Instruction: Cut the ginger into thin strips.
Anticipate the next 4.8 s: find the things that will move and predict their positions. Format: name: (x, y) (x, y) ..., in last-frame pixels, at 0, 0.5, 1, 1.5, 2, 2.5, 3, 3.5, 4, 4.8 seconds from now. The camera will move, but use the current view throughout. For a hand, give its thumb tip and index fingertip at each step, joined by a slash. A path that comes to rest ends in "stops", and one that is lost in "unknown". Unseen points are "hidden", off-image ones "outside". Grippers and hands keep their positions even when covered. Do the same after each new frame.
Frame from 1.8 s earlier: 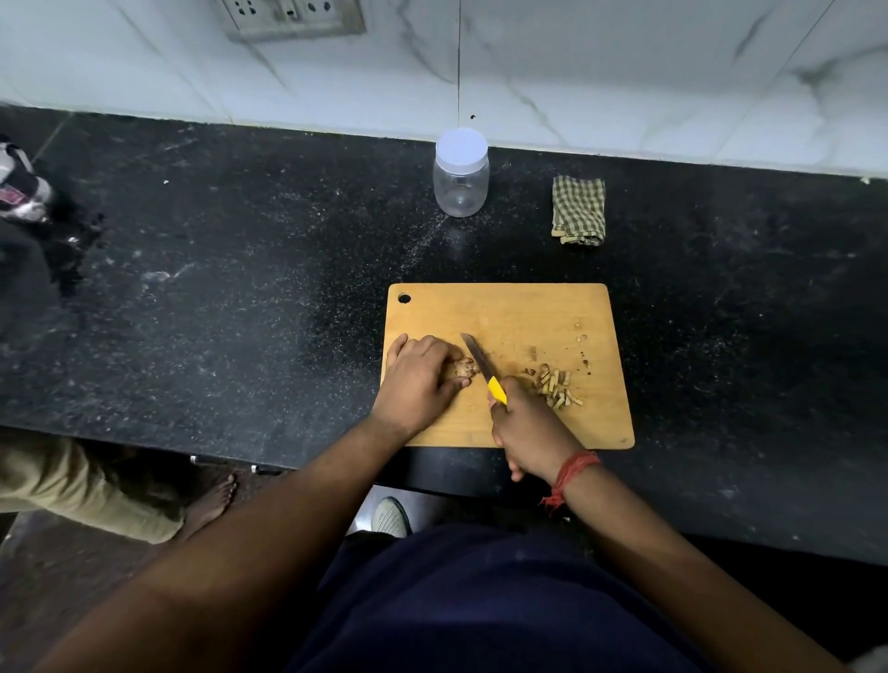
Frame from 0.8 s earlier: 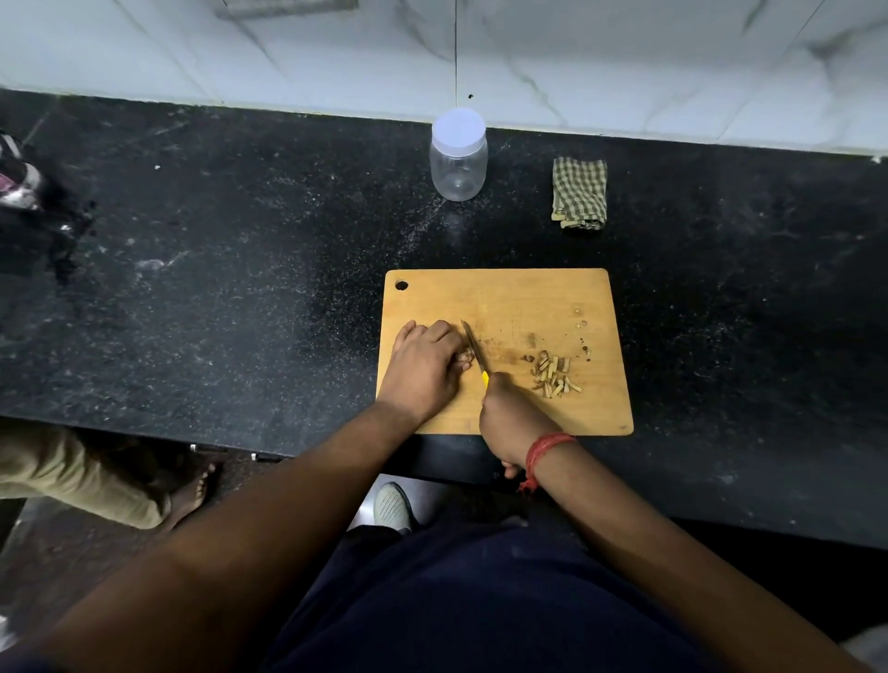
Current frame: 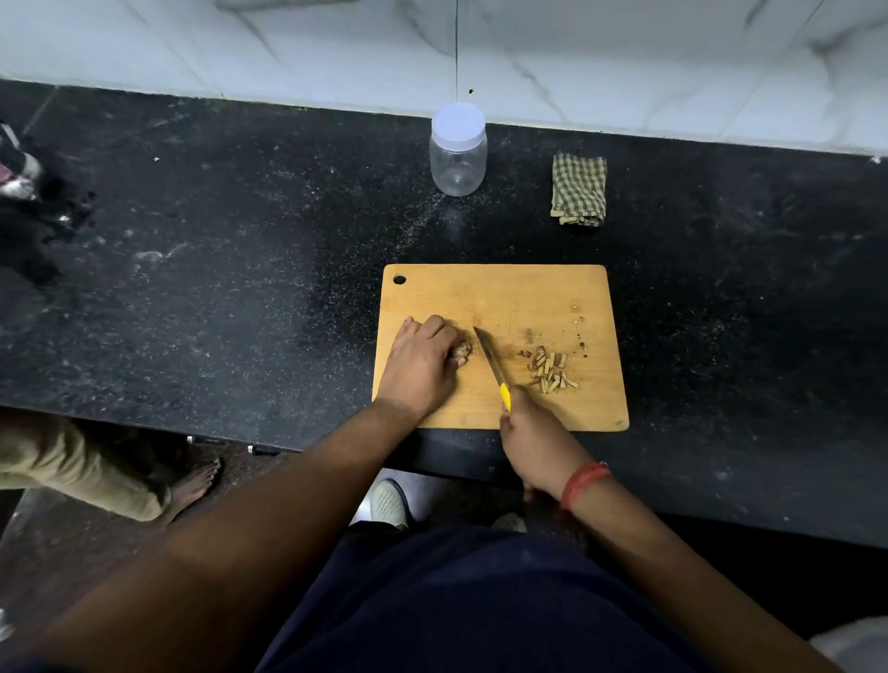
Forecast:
yellow-handled knife: (499, 380) (482, 372) (481, 377) (502, 389) (481, 377) (473, 369) (497, 411) (479, 378) (475, 374) (479, 382)
right hand: (504, 416)/(505, 403) (489, 401)/(485, 394) (495, 411)/(491, 404) (509, 426)/(508, 411) (485, 409)/(486, 405) (488, 406)/(482, 394) (508, 446)/(508, 438) (481, 410)/(483, 405) (483, 409)/(481, 401) (499, 416)/(492, 417)

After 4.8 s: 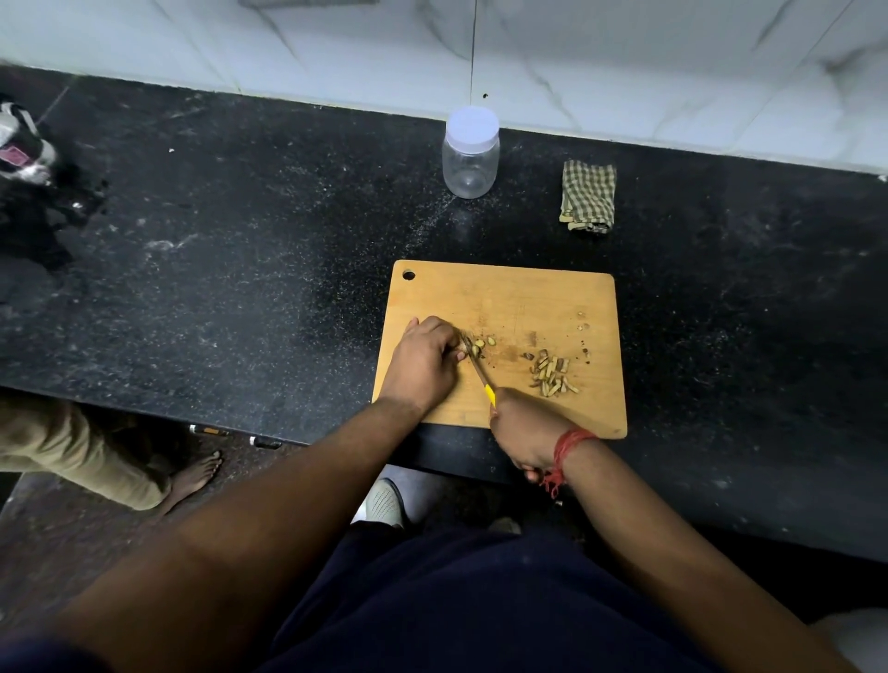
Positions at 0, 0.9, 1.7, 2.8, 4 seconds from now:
yellow-handled knife: (484, 382) (479, 373) (479, 367) (472, 351) (479, 357)
right hand: (502, 416)/(496, 417) (483, 403)/(485, 398) (498, 403)/(491, 400) (501, 393)/(487, 358) (492, 386)/(486, 373)

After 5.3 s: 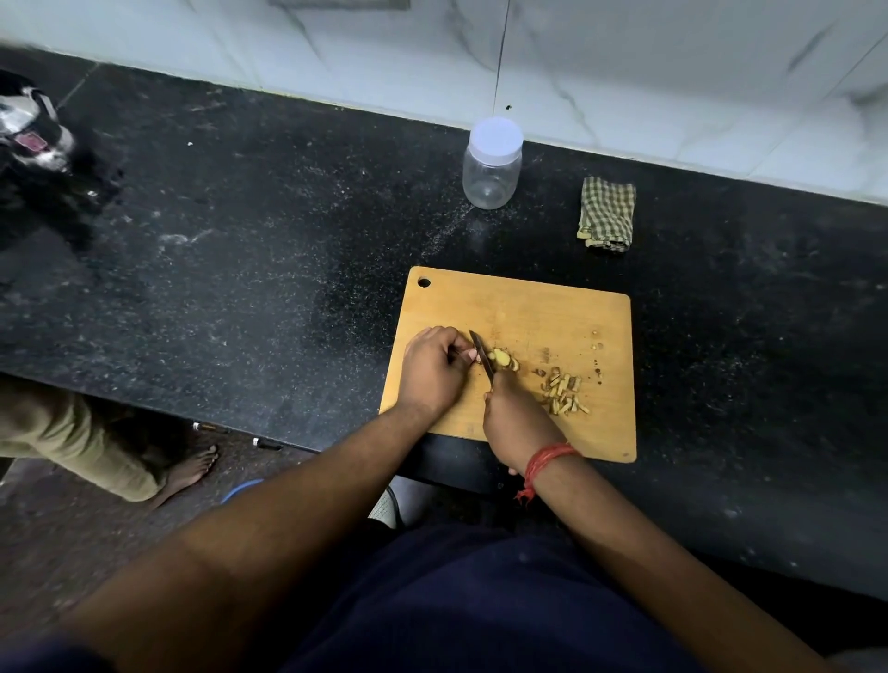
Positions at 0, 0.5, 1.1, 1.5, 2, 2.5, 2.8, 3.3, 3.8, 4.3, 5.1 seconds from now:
yellow-handled knife: (487, 365) (487, 360) (485, 360) (484, 359) (481, 355) (490, 375) (503, 401) (546, 393) (543, 383) (544, 375) (555, 377)
ginger piece: (473, 354) (475, 353) (473, 353) (473, 353) (475, 355) (476, 356) (483, 357) (497, 361) (503, 359) (499, 355) (496, 340)
left hand: (472, 355)/(469, 357) (473, 355)/(469, 357) (473, 357)/(469, 358) (471, 356)/(468, 358) (473, 359)/(467, 356) (469, 360)/(466, 358) (472, 358)/(468, 356) (478, 361)/(481, 345) (497, 365)/(489, 352) (485, 354)/(485, 330) (494, 327)/(495, 317)
right hand: (497, 399)/(495, 387) (500, 397)/(495, 377) (503, 399)/(495, 373) (503, 400)/(496, 370) (501, 401)/(492, 369) (511, 418)/(499, 399) (526, 448)/(516, 428) (532, 409)/(530, 394) (530, 399)/(529, 384) (529, 389)/(525, 377) (539, 389)/(536, 382)

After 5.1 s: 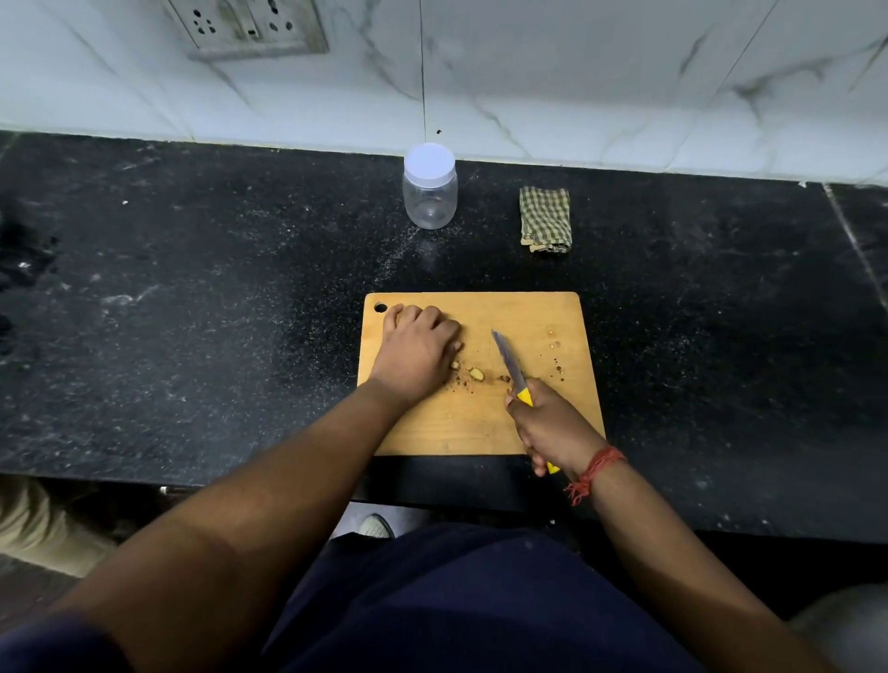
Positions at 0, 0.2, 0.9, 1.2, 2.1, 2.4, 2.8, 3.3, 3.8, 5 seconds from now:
yellow-handled knife: (518, 380) (518, 379) (501, 377) (479, 411) (479, 413) (495, 400) (506, 405) (494, 403) (516, 389) (567, 377)
ginger piece: (457, 354) (453, 351) (443, 341) (434, 341) stops
single ginger slice: (476, 373) (476, 375) (467, 349) (467, 349) (467, 349) (467, 349) (467, 349) (460, 345) hidden hidden
left hand: (454, 341)/(454, 332) (476, 375)/(474, 351) (439, 343)/(442, 328) (417, 339)/(417, 329) (425, 359)/(423, 346) (423, 357)/(424, 345) (436, 357)/(440, 341) (439, 360)/(448, 339) (445, 361)/(453, 341) (502, 383)/(515, 359)
right hand: (504, 395)/(500, 389) (503, 393)/(500, 382) (507, 390)/(497, 406) (491, 423)/(491, 429) (490, 423)/(491, 430) (503, 409)/(497, 414) (518, 412)/(515, 419) (507, 409)/(505, 415) (529, 397)/(523, 406) (579, 392)/(566, 388)

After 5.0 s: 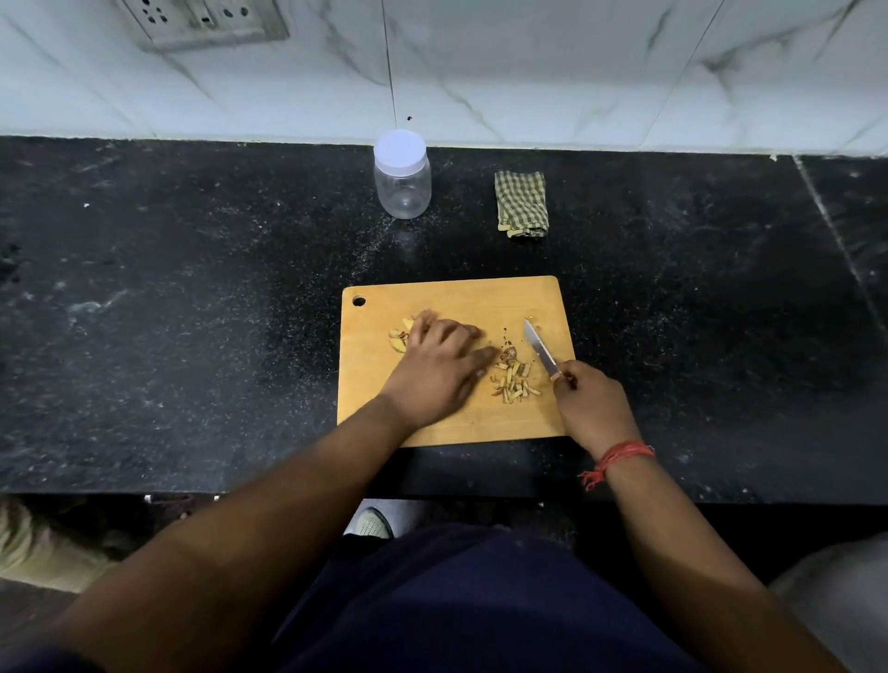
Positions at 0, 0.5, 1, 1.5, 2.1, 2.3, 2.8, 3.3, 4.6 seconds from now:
yellow-handled knife: (548, 361) (539, 363) (532, 364) (532, 366) (564, 358) (565, 358) (547, 368) (556, 366) (488, 358)
single ginger slice: hidden hidden hidden (440, 334) (439, 335) (439, 335) (439, 335) (442, 335) (455, 356)
left hand: (483, 370)/(495, 345) (505, 386)/(504, 356) (472, 363)/(462, 328) (429, 346)/(432, 326) (516, 383)/(525, 347) (519, 384)/(521, 351) (516, 397)/(520, 370) (435, 339)/(435, 318) (447, 360)/(447, 338)
right hand: (560, 376)/(547, 372) (551, 378)/(537, 373) (544, 379)/(531, 378) (548, 380)/(534, 377) (577, 371)/(564, 366) (577, 371)/(566, 364) (564, 386)/(550, 382) (569, 383)/(555, 376) (502, 371)/(493, 362)

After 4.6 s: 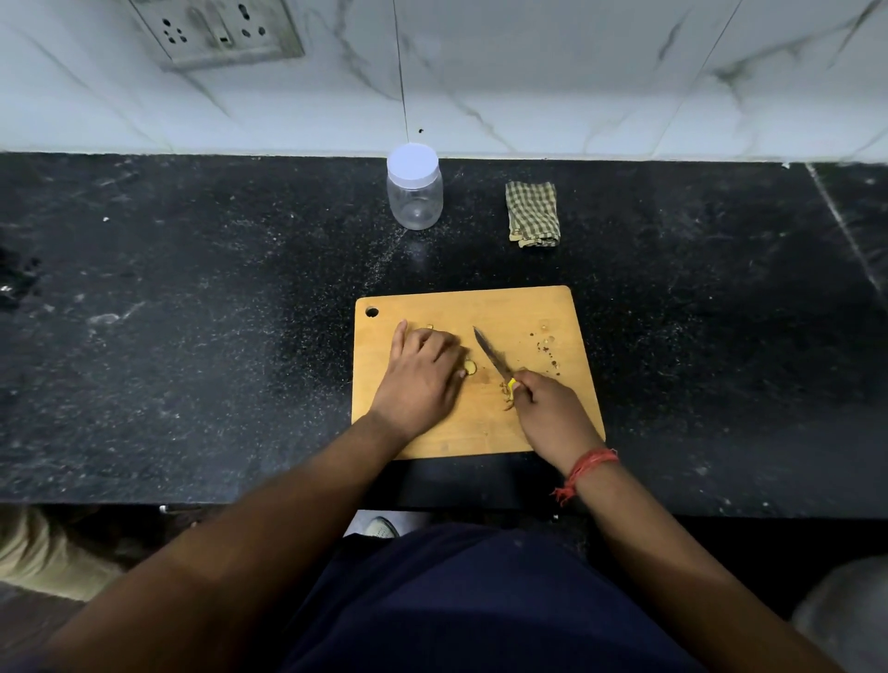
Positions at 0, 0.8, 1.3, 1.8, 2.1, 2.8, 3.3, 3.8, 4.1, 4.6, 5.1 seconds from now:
yellow-handled knife: (502, 369) (491, 390) (485, 386) (488, 403) (496, 411) (480, 395) (483, 391) (497, 408) (488, 395) (482, 392) (485, 404)
left hand: (461, 371)/(461, 348) (465, 401)/(465, 372) (463, 405)/(467, 371) stops
right hand: (516, 382)/(506, 373) (499, 417)/(502, 385) (501, 432)/(499, 407) (506, 460)/(505, 420) (510, 454)/(509, 430) (497, 435)/(503, 403) (501, 435)/(498, 403) (510, 449)/(507, 427) (502, 430)/(499, 411) (501, 432)/(500, 410) (506, 453)/(505, 418)

